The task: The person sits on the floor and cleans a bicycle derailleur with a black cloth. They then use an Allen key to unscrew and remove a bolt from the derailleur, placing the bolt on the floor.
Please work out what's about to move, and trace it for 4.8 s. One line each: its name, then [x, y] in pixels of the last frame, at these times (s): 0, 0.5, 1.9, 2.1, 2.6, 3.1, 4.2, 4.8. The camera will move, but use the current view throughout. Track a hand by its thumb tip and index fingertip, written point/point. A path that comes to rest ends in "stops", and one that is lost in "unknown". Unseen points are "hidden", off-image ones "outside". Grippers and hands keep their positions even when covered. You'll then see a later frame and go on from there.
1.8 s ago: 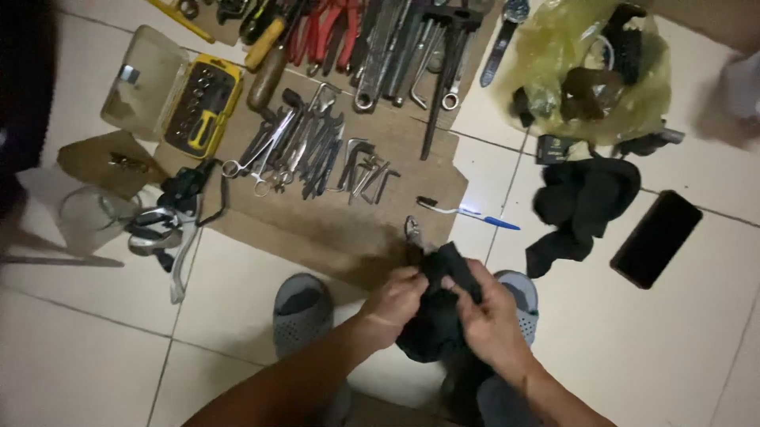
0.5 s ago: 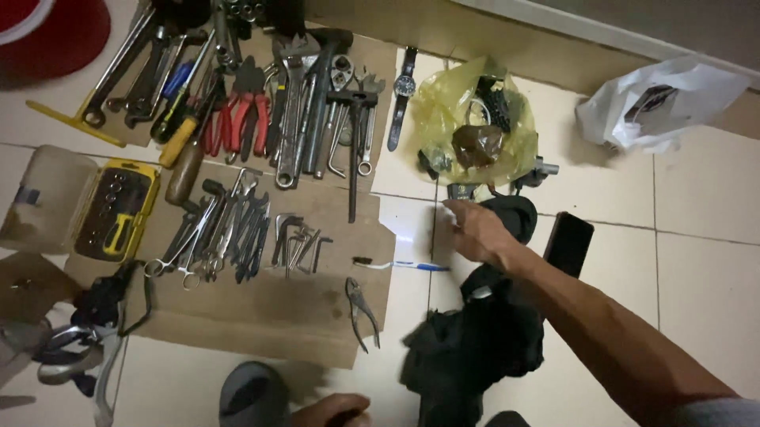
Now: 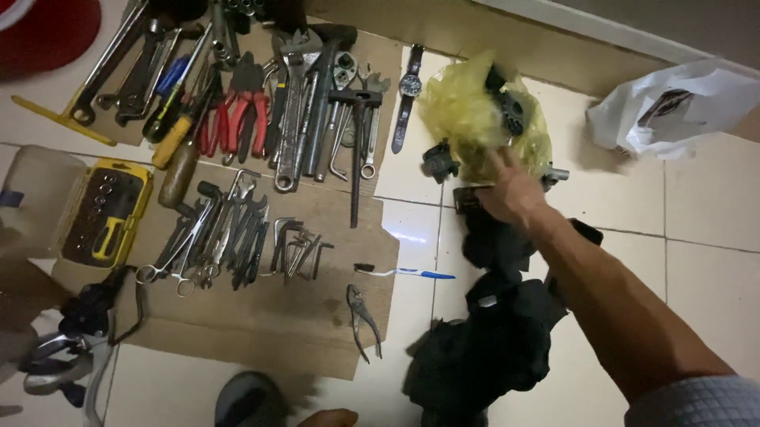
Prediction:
yellow plastic bag: [484, 119] [479, 128] [626, 305] stops
black bicycle brake caliper: [439, 161] [439, 161] [475, 351] outside outside outside outside outside
right hand: [474, 194]/[484, 149] [469, 194]/[473, 179] outside/[537, 425] outside unknown

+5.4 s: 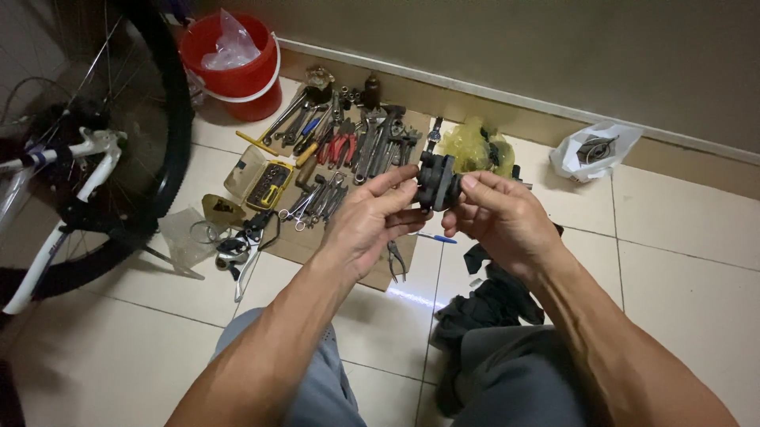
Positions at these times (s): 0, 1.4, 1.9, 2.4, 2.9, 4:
black bicycle brake caliper: [437, 183] [455, 187] [458, 188] [457, 198] [456, 200] [447, 200]
left hand: [415, 184]/[416, 168] [447, 210]/[428, 162] [452, 209]/[426, 158] [433, 196]/[427, 175] [434, 192]/[431, 180] [430, 187]/[426, 178]
right hand: [470, 176]/[453, 183] [486, 184]/[452, 170] [489, 184]/[458, 171] [486, 190]/[453, 178] [483, 195]/[447, 172] [482, 177]/[446, 176]

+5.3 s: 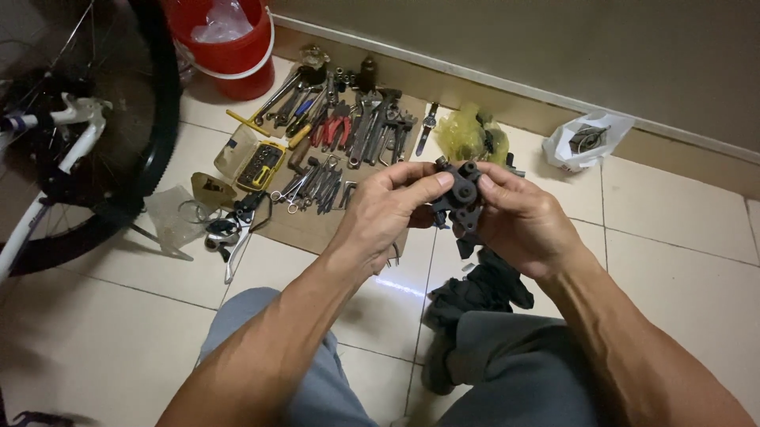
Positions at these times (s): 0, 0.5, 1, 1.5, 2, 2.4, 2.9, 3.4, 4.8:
black bicycle brake caliper: [460, 193] [462, 183] [465, 176] [465, 170] [471, 162] [469, 163] [467, 164] [476, 168] [395, 190]
left hand: [449, 178]/[440, 175] [441, 170]/[431, 166] [441, 194]/[441, 176] [431, 192]/[437, 174] [431, 186]/[431, 164] [431, 193]/[432, 172] [431, 193]/[420, 156] [440, 200]/[440, 163] [372, 263]/[369, 259]
right hand: [486, 179]/[458, 165] [492, 174]/[470, 163] [477, 173]/[457, 169] [489, 169]/[478, 165] [495, 157]/[469, 144] [492, 157]/[467, 141] [496, 163]/[471, 131] [509, 165]/[479, 127] [409, 182]/[401, 186]

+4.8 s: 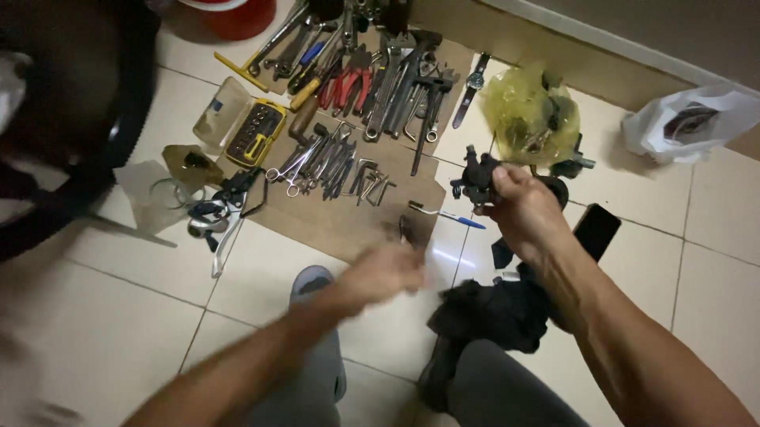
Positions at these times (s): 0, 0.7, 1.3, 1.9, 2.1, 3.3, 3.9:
black bicycle brake caliper: [477, 179] [439, 176] [492, 177] [480, 180] stops
left hand: [430, 281]/[424, 264] [413, 298]/[413, 295] [423, 291]/[420, 290] [407, 292]/[407, 287] [403, 290]/[402, 288] [341, 258]/[337, 257] [354, 246]/[351, 239]
right hand: [500, 166]/[484, 165] [448, 163]/[443, 168] [498, 176]/[517, 173] [391, 260]/[388, 244] [392, 266]/[390, 253] [401, 277]/[398, 270] [407, 272]/[406, 266]

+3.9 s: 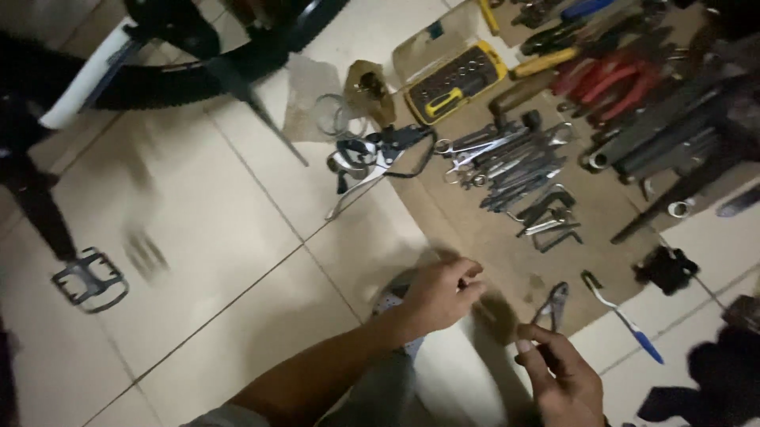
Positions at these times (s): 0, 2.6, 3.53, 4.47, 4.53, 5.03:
right hand: [522, 350]/[522, 337] outside outside outside outside outside

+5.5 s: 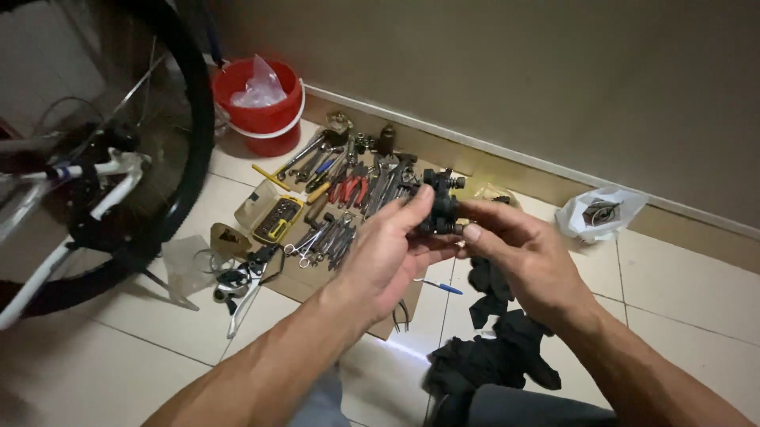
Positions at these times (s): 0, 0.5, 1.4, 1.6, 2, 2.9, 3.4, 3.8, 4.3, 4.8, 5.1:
black bicycle brake caliper: [437, 206] [437, 222] [456, 182] [452, 181] [464, 202] [467, 199] [420, 201] [389, 222] [402, 248] stops
left hand: [421, 186]/[434, 202] [423, 213]/[426, 217] [441, 156]/[456, 174] [432, 141]/[458, 167] [440, 142]/[467, 177] [443, 151]/[473, 170] [412, 161]/[438, 175] [379, 194]/[396, 207] [395, 229]/[409, 241] [395, 231]/[406, 240] [391, 232]/[402, 242]
right hand: [465, 233]/[458, 198] [466, 245]/[455, 211] [486, 222]/[488, 171] [476, 227]/[513, 145] [467, 241]/[492, 173] [479, 244]/[494, 179] [532, 265]/[528, 227] [462, 295]/[460, 285] [417, 239]/[413, 237] [392, 222]/[397, 224] [390, 220]/[399, 219]

